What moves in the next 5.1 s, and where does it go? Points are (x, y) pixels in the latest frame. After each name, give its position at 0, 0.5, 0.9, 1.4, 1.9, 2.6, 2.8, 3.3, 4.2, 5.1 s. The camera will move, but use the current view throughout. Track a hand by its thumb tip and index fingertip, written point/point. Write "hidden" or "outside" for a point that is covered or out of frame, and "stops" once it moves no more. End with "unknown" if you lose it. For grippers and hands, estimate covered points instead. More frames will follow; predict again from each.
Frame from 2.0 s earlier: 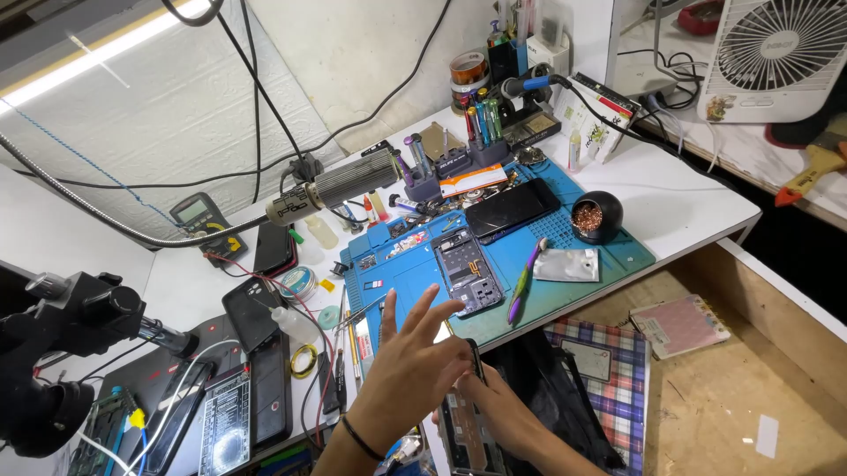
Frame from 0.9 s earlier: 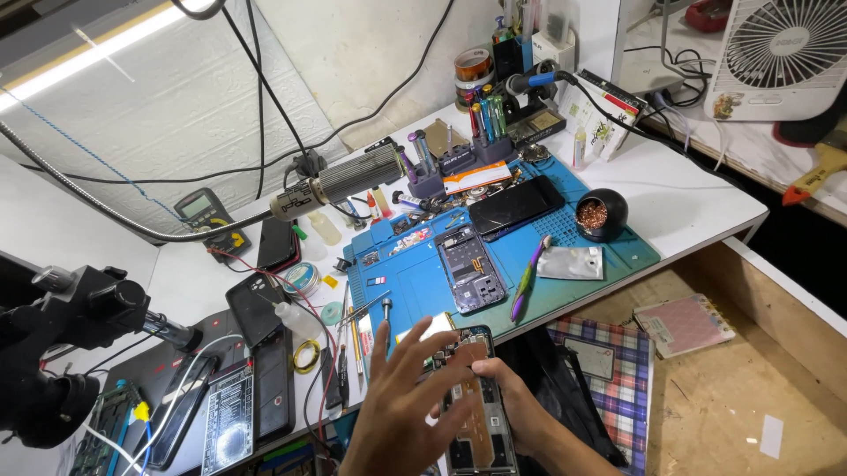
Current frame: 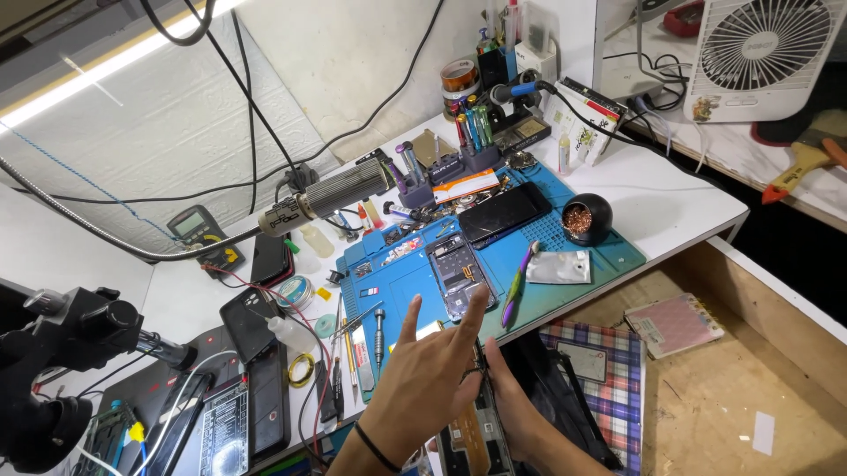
phone chassis with orange flex cable: (472, 430) (469, 426) (467, 425) (465, 423) (464, 422) (463, 414) (464, 404) (511, 349) (510, 349) (492, 351)
phone motherboard with copper shield: hidden hidden hidden hidden hidden (434, 337) (398, 325) hidden hidden (420, 333)
left hand: (472, 373)/(478, 291) (469, 373)/(467, 292) (466, 373)/(471, 293) (465, 375)/(471, 291) (467, 371)/(463, 283) (446, 356)/(423, 255) (410, 341)/(376, 247) (410, 371)/(448, 315) (426, 343)/(444, 274) (507, 415)/(422, 320)
right hand: (490, 335)/(438, 349) (481, 336)/(468, 345) (480, 338)/(452, 347) (475, 342)/(431, 353) (475, 340)/(452, 347) (479, 340)/(422, 404) (486, 333)/(422, 391) (564, 297)/(486, 310) (562, 297)/(488, 305) (552, 309)/(471, 317)

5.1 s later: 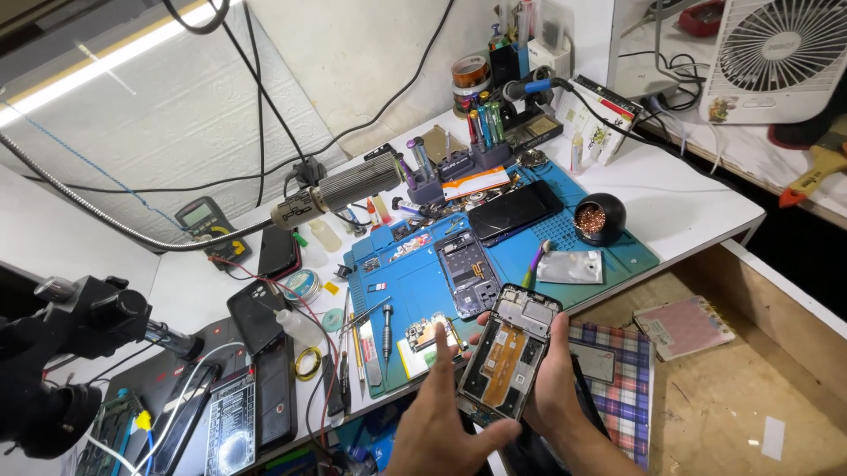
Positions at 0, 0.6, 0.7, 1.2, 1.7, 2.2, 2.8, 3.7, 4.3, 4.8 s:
phone chassis with orange flex cable: (508, 354) (460, 296) (443, 277) (448, 274) (448, 279) (447, 280) (439, 285) stops
phone motherboard with copper shield: (426, 332) (426, 332) (426, 332) (426, 332) (426, 332) (426, 332) (426, 332) (473, 380) (481, 374) (468, 380)
left hand: (521, 419)/(435, 321) (459, 348)/(425, 256) (436, 318)/(411, 237) (423, 311)/(426, 229) (425, 316)/(433, 234) (415, 311)/(436, 233) (429, 356)/(415, 276) (465, 400)/(456, 315) (435, 364)/(432, 345) (436, 369)/(439, 370)
right hand: (567, 312)/(484, 318) (558, 317)/(506, 295) (553, 316)/(501, 298) (543, 322)/(486, 313) (537, 322)/(481, 319) (534, 322)/(478, 323) (530, 325)/(479, 325) (512, 358)/(443, 382) (518, 365)/(449, 369) (493, 375)/(437, 384)

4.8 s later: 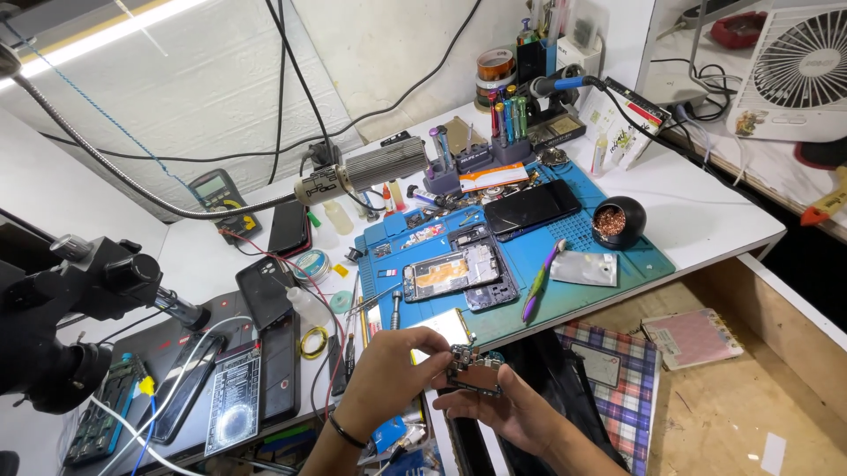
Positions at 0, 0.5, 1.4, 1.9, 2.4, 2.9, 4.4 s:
phone motherboard with copper shield: (475, 370) (475, 364) (478, 358) stops
left hand: (447, 355)/(450, 357) (454, 351)/(453, 353) (461, 346)/(459, 351) stops
right hand: (504, 366)/(444, 371) (501, 358)/(449, 359) (501, 350)/(452, 357) (505, 347)/(453, 356) stops

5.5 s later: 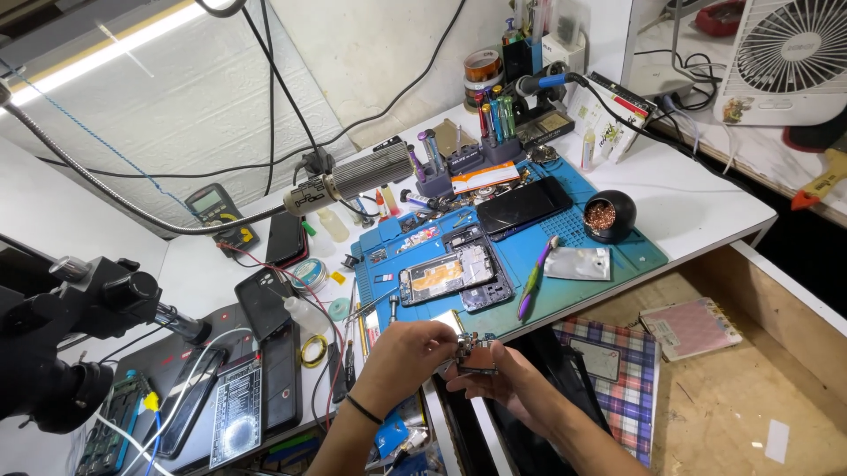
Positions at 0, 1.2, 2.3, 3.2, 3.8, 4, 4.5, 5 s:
phone motherboard with copper shield: (476, 354) (475, 355) (473, 357) (480, 344) (493, 339) stops
left hand: (455, 345)/(456, 348) (451, 348)/(451, 351) (450, 352)/(449, 346) (449, 337)/(452, 338) (424, 277)/(425, 286) (425, 274)/(424, 282) (443, 332)/(446, 328) (460, 352)/(454, 350)
right hand: (495, 342)/(448, 360) (494, 342)/(448, 359) (491, 343)/(444, 360) (508, 328)/(449, 345) (527, 321)/(458, 340) (527, 321)/(456, 341) (533, 323)/(459, 337) (523, 335)/(460, 334)

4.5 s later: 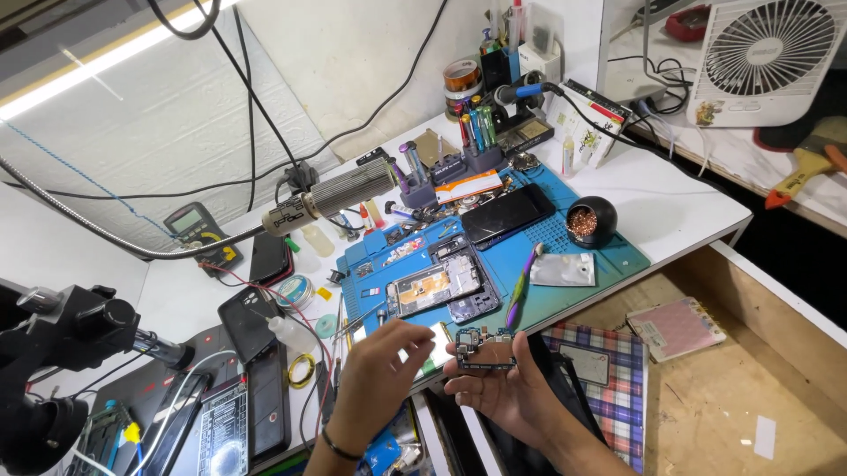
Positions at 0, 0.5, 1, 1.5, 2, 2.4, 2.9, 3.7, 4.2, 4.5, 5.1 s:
phone motherboard with copper shield: (484, 349) (481, 354) (480, 355) (482, 363) (491, 354) (485, 355) (479, 373) (466, 370) (465, 373) (458, 377) (455, 378)
left hand: (432, 346)/(434, 341) (449, 365)/(444, 364) (452, 360)/(451, 360) (456, 360)/(459, 362) (454, 371)/(448, 372) (457, 377)/(463, 364) (457, 399)/(458, 399) (441, 388)/(442, 389) (438, 389)/(436, 381) stops
right hand: (521, 333)/(448, 349) (511, 345)/(449, 346) (508, 342)/(455, 356) (519, 345)/(452, 366) (528, 334)/(452, 354) (521, 339)/(453, 348) (506, 347)/(442, 369) (499, 347)/(441, 364) (493, 354)/(439, 379) (479, 359)/(435, 376) (471, 365)/(438, 379)

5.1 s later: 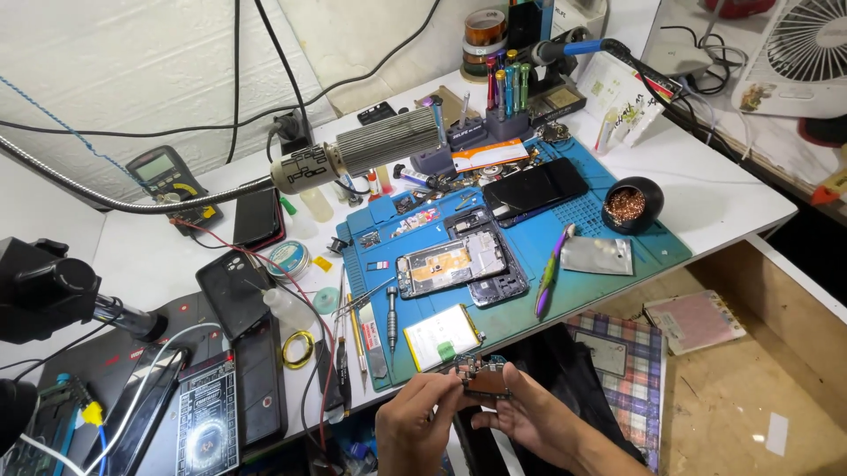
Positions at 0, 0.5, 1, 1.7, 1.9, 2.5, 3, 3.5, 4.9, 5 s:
phone motherboard with copper shield: (483, 378) (483, 379) (482, 377) (483, 377) (482, 376) (486, 373) (487, 372) (499, 362) (500, 366) (496, 370)
left hand: (459, 387)/(459, 377) (460, 391)/(461, 388) (460, 392)/(460, 393) (460, 394)/(459, 398) (458, 395)/(457, 398) (457, 391)/(457, 398) (450, 382)/(452, 391) (432, 281)/(428, 293) (451, 360)/(451, 352) (457, 381)/(454, 377)
right hand: (505, 365)/(457, 374) (503, 367)/(461, 377) (503, 362)/(456, 380) (507, 358)/(455, 382) (507, 357)/(452, 384) (512, 353)/(452, 378) (516, 350)/(454, 371) (534, 342)/(466, 361) (541, 347)/(462, 367) (536, 353)/(458, 370)

